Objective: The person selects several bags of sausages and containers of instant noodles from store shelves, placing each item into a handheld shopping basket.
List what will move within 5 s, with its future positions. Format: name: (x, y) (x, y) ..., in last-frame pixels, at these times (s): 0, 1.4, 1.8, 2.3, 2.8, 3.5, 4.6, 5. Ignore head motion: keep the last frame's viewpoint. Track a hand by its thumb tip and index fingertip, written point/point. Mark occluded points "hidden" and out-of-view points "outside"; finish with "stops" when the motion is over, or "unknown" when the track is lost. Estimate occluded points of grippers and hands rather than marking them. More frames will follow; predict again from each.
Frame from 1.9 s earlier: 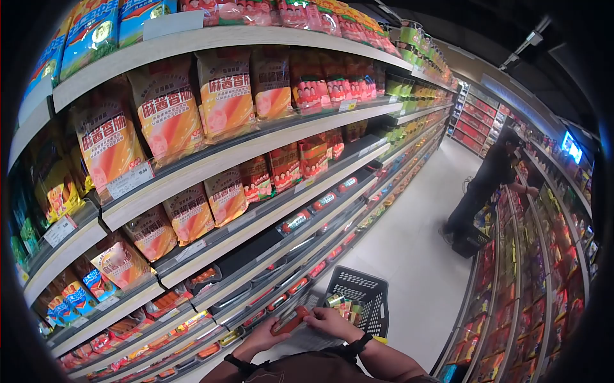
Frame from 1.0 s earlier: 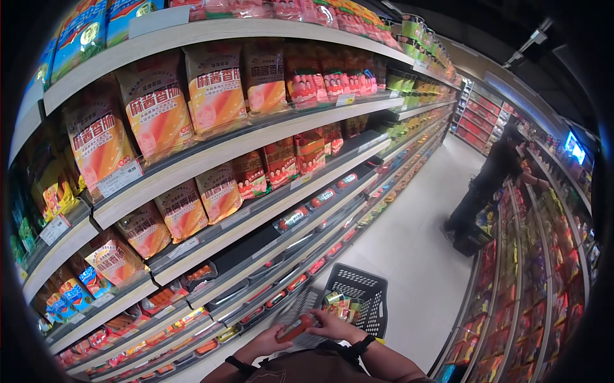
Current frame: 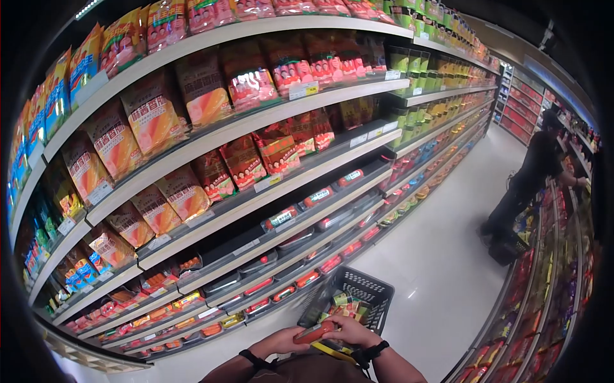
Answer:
red wrapped ham sausage: (314, 332) (322, 341) (317, 340) (321, 337) (321, 333) (323, 338) (317, 317) (318, 312)
left hand: (308, 348)/(306, 337) (324, 351)/(321, 338) (320, 351)/(312, 336) (322, 349)/(315, 333) (322, 343)/(316, 328) (321, 348)/(315, 343) (310, 330)/(301, 313) (309, 326)/(301, 307)
right hand: (324, 338)/(323, 324) (330, 347)/(325, 333) (329, 348)/(323, 334) (335, 346)/(330, 332) (337, 343)/(331, 328) (336, 346)/(331, 332) (339, 323)/(341, 303) (340, 317)/(340, 297)

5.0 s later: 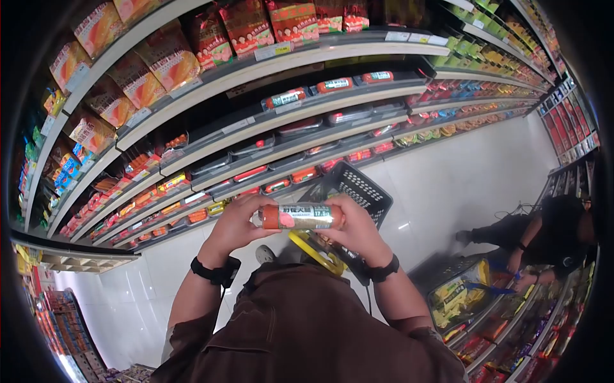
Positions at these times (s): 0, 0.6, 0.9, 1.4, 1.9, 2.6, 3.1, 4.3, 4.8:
red wrapped ham sausage: (300, 216) (331, 228) (344, 225) (346, 227) (387, 224) stops
black shopping basket with yellow handle: (341, 206) (341, 206) (341, 206) (341, 206) (341, 206) (332, 203) (322, 209) (383, 195) (431, 193)
left hand: (279, 233)/(274, 206) (269, 248)/(266, 235) (240, 294)/(236, 290) (220, 326)/(219, 328) (219, 311)/(216, 313) (208, 245)/(211, 246) (205, 234)/(207, 235) (226, 251)/(228, 245) (290, 213)/(288, 216)
right hand: (319, 232)/(327, 206) (335, 241)/(342, 233) (347, 232)/(354, 233) (347, 230)/(350, 236) (331, 245)/(334, 244) (319, 243)/(322, 250) (306, 248)/(308, 265) (365, 205)/(363, 219) (413, 186)/(405, 200)

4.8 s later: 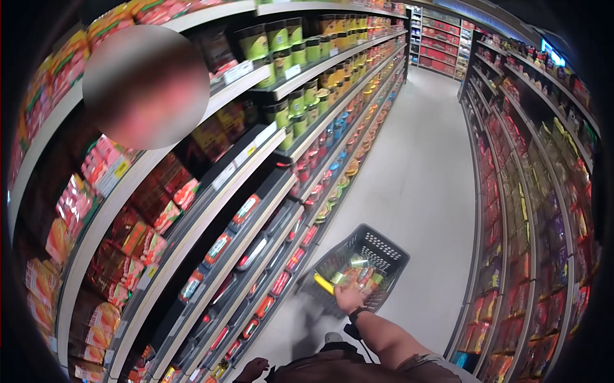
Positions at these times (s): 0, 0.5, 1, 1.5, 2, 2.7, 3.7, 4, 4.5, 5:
black shopping basket with yellow handle: (363, 267) (378, 243) (388, 208) (394, 186) (405, 173) (415, 156) (410, 132) (410, 130) (412, 121) (414, 119)
left hand: (264, 361)/(266, 361) (276, 355)/(276, 357) (288, 311)/(287, 316) (301, 269)/(301, 271) (325, 239)/(322, 245) (357, 221)/(358, 224) (341, 92)/(344, 93) (339, 92)/(340, 93) (356, 82)/(358, 82) (367, 79)/(366, 80)
right hand: (337, 285)/(342, 295) (364, 258)/(367, 269) (388, 224)/(392, 235) (395, 198)/(398, 209) (405, 178)/(408, 189) (415, 153)/(416, 163) (421, 133)/(425, 140) (422, 129)/(426, 136) (422, 119)/(425, 125) (420, 113)/(423, 120)

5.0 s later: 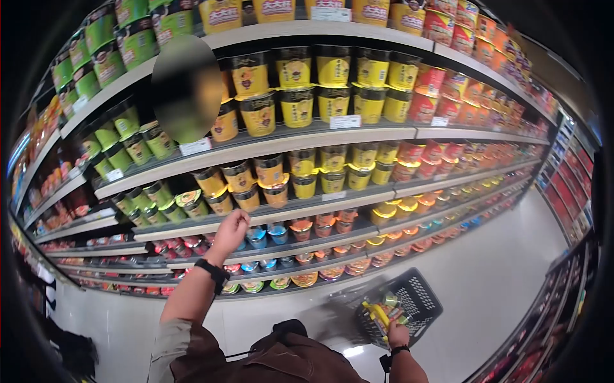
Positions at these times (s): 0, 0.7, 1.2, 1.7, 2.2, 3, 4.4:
black shopping basket with yellow handle: (399, 308) (407, 303) (411, 300) (414, 300) (415, 301) (412, 302) (409, 301)
yellow instant noodle cup with black rim: (302, 162) (302, 162) (302, 162) (303, 160) (304, 159) (307, 169) (306, 213)
left hand: (245, 220)/(247, 221) (263, 189)/(262, 181) (306, 179)/(285, 164) (309, 168)/(293, 166) (313, 165)/(299, 170) (318, 172)/(295, 162) (317, 237)/(308, 214)
right hand: (394, 320)/(392, 329) (403, 315)/(402, 324) stops

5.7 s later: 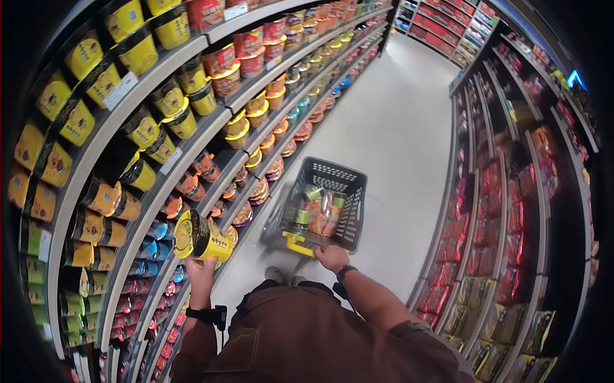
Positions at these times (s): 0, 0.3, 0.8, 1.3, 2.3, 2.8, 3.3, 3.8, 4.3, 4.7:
black shopping basket with yellow handle: (324, 205) (322, 207) (323, 207) (330, 205) (326, 220) (329, 211) (331, 186) (332, 181) (324, 184) (313, 198)
yellow instant noodle cup with black rim: (203, 238) (220, 225) (259, 224) (302, 238) (322, 243) (312, 225) stops
left hand: (213, 258)/(200, 243) (224, 243)/(216, 226) (261, 232)/(254, 215) (310, 236)/(304, 226) (332, 237)/(320, 235) (328, 233)/(318, 230) (321, 242)/(319, 246) (272, 302)/(267, 305) (238, 276)/(239, 275) (123, 250)/(124, 248)
right hand: (317, 248)/(321, 254) (314, 255)/(318, 261) (313, 264)/(318, 271) (323, 269)/(325, 276) (334, 292)/(340, 298) (333, 281)/(339, 288) (334, 243)/(337, 250) (332, 217)/(337, 227) (334, 206)/(337, 210) (339, 209)/(343, 214)

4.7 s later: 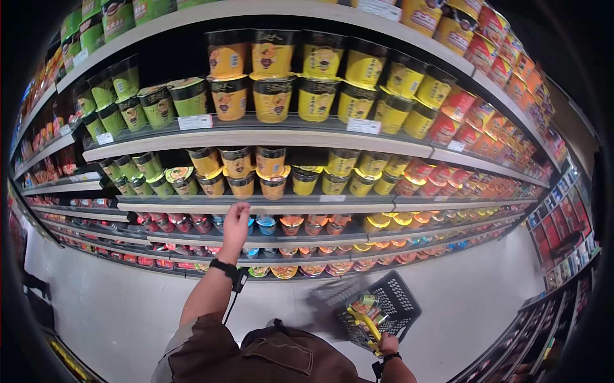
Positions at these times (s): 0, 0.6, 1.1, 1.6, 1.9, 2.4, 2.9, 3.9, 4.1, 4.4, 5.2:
black shopping basket with yellow handle: (378, 310) (368, 320) (369, 317) (375, 312) (377, 311) (378, 310) (378, 310) (375, 317) stops
orange instant noodle cup with black rim: (271, 161) (271, 161) (271, 164) (270, 164) (270, 164) (272, 161) (272, 167) (325, 272) (344, 296) (363, 310) (381, 337)
left hand: (247, 208)/(247, 206) (264, 179)/(250, 160) (272, 176)/(255, 161) (273, 174)/(253, 161) (276, 172)/(254, 159) (282, 165)/(262, 159) (283, 175)/(264, 161) (319, 293)/(322, 262) (334, 310)/(341, 286) (349, 319)/(357, 300) (278, 318)/(273, 312)
right hand: (385, 333)/(383, 338) (367, 342)/(364, 349) (366, 340)/(365, 347) (376, 339)/(376, 344) (379, 339)/(378, 343) (379, 339)/(377, 343) (379, 338)/(377, 344) (368, 342)/(365, 347) (370, 337)/(369, 340) (366, 327)/(369, 319) (382, 331)/(385, 336)

